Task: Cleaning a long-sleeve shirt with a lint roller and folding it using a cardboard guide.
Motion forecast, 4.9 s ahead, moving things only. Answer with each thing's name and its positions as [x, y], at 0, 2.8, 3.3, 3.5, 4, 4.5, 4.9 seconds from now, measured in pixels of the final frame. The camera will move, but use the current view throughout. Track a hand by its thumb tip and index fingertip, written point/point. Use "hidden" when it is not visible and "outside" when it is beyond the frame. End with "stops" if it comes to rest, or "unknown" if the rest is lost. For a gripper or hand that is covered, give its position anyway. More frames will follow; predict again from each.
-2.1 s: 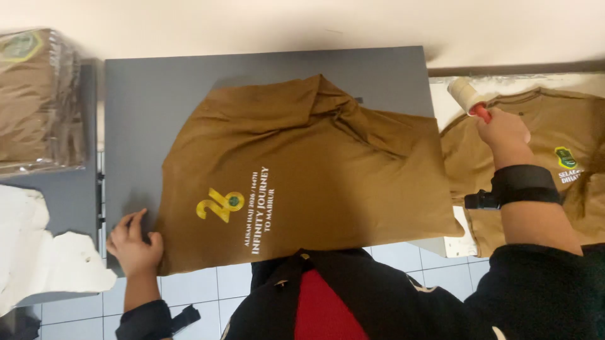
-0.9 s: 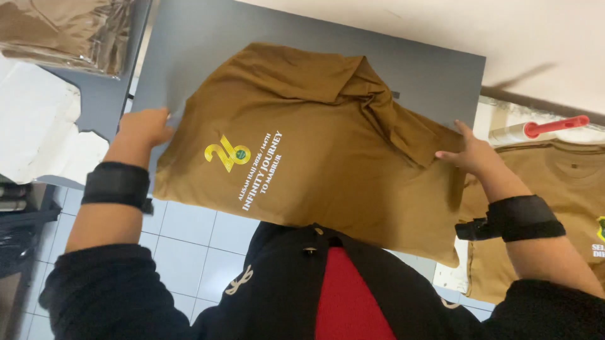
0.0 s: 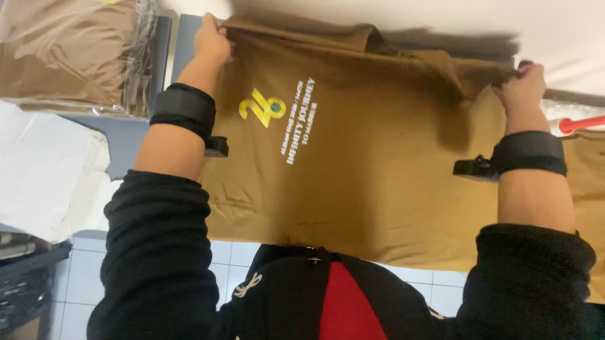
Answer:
brown long-sleeve printed shirt: [359, 146] [324, 63] stops
white cardboard folding guide: [47, 175] outside [241, 127] [290, 146] [315, 151] [321, 151] [327, 142]
left hand: [222, 34]/[221, 33] [13, 274]/[5, 269] [264, 212]/[268, 204] [358, 213]/[360, 187] [240, 192]/[216, 162] [228, 197]/[183, 167] [227, 204]/[177, 166]

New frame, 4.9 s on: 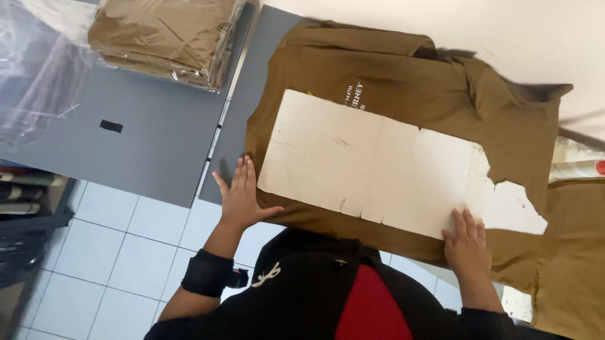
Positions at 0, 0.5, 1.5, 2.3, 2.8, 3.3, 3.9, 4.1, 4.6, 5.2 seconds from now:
white cardboard folding guide: [388, 170] [399, 144] [393, 152] [394, 151] [393, 147] [395, 146] stops
left hand: [283, 208]/[245, 159] [269, 187]/[248, 155] [261, 198]/[244, 165] [266, 201]/[251, 168] [266, 193]/[253, 163] [271, 181]/[275, 161] [274, 181]/[273, 162] [274, 182]/[276, 167] stops
right hand: [444, 227]/[456, 207] [457, 208]/[467, 188] [451, 229]/[473, 215] [427, 214]/[450, 198] [421, 213]/[448, 192] [357, 158]/[369, 120] [367, 163]/[367, 114] [371, 166]/[367, 114] [371, 163]/[365, 112] [374, 165]/[370, 115]

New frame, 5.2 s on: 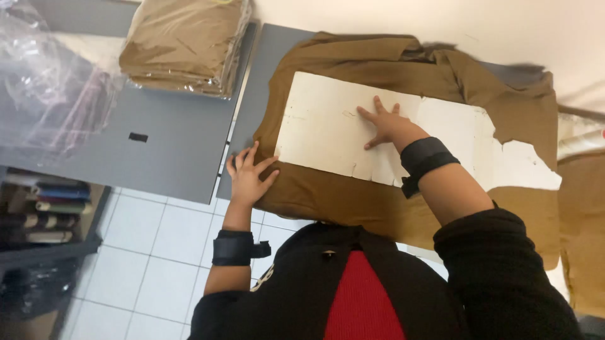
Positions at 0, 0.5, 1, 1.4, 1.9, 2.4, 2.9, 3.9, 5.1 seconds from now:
brown long-sleeve printed shirt: [402, 79] [402, 79] [374, 202] [390, 191] [411, 194] [434, 207] [427, 215] [414, 160] [415, 161]
left hand: [278, 174]/[277, 160] [256, 215]/[257, 212] [291, 233]/[282, 217] [312, 266]/[304, 259] [336, 298]/[330, 292] [311, 306]/[314, 294] [350, 180]/[359, 161] [327, 147]/[333, 123] [316, 164]/[316, 145]
right hand: [368, 152]/[359, 106] [463, 190]/[477, 159] [522, 267]/[528, 264] [532, 272]/[534, 266] [549, 273]/[545, 267] [589, 261]/[581, 261] outside [520, 208]/[525, 189] [503, 222]/[505, 203]

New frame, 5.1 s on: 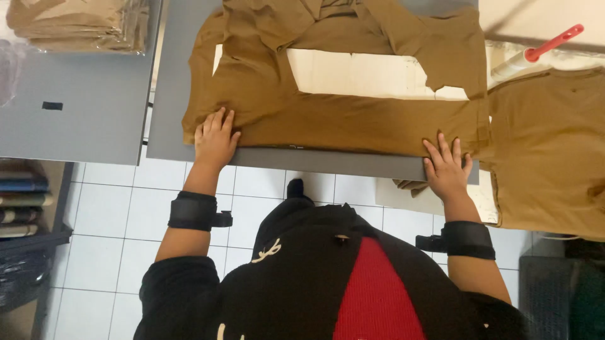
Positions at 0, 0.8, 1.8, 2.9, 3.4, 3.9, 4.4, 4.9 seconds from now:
brown long-sleeve printed shirt: [340, 115] [340, 115] [312, 116] [334, 120] [345, 116] [334, 122] [323, 117] [331, 113]
left hand: [234, 132]/[230, 112] [257, 131]/[244, 99] [260, 139]/[242, 107] [250, 140]/[233, 115] [236, 127]/[232, 126] [239, 103]/[232, 103] [238, 108]/[231, 107] [245, 119]/[229, 89]
right hand: [425, 161]/[426, 143] [428, 159]/[430, 138] [301, 14]/[301, 7] [440, 153]/[442, 146] [439, 129]/[450, 112] [308, 83]/[311, 73] [309, 63]/[314, 64] [385, 132]/[390, 99]

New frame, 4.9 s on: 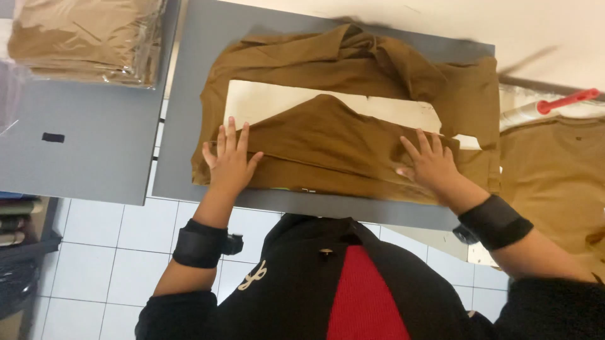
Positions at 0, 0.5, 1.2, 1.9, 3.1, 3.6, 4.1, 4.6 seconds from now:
brown long-sleeve printed shirt: [340, 142] [340, 142] [350, 130] [331, 116] [337, 117] [331, 130] [336, 127] [331, 131]
left hand: [259, 153]/[245, 124] [257, 165]/[239, 135] [192, 135]/[172, 97] [311, 16]/outside [243, 92]/[251, 80] [248, 154]/[254, 133] [234, 152]/[240, 132] [254, 150]/[230, 124]
right hand: [401, 169]/[407, 137] [436, 191]/[442, 165] [444, 95]/[456, 76] outside [473, 119]/[470, 110] [454, 155]/[462, 141] [486, 121]/[492, 130] [485, 106]/[496, 104]

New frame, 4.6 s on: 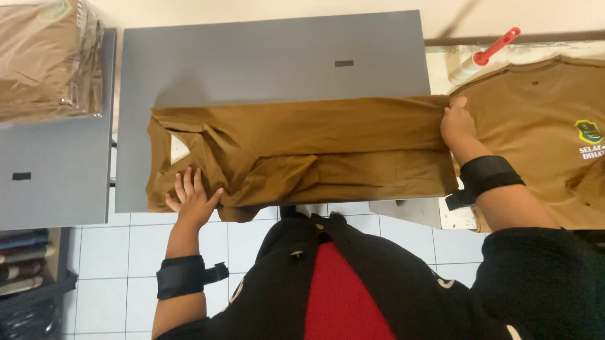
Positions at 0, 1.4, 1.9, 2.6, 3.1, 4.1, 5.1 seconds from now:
brown long-sleeve printed shirt: [307, 153] [307, 148] [292, 157] [273, 166] [273, 163] [259, 146] [287, 128]
left hand: [223, 191]/[197, 170] [215, 196]/[205, 171] [185, 172]/[196, 148] [182, 161]/[182, 161] [160, 190]/[166, 191] [163, 133]/[165, 135] [221, 207]/[221, 194]
right hand: [447, 109]/[458, 105] [318, 197]/[310, 177] [310, 248]/[314, 243] [319, 262]/[323, 261] [327, 298]/[333, 290] [249, 315]/[244, 306] [259, 227]/[267, 202]

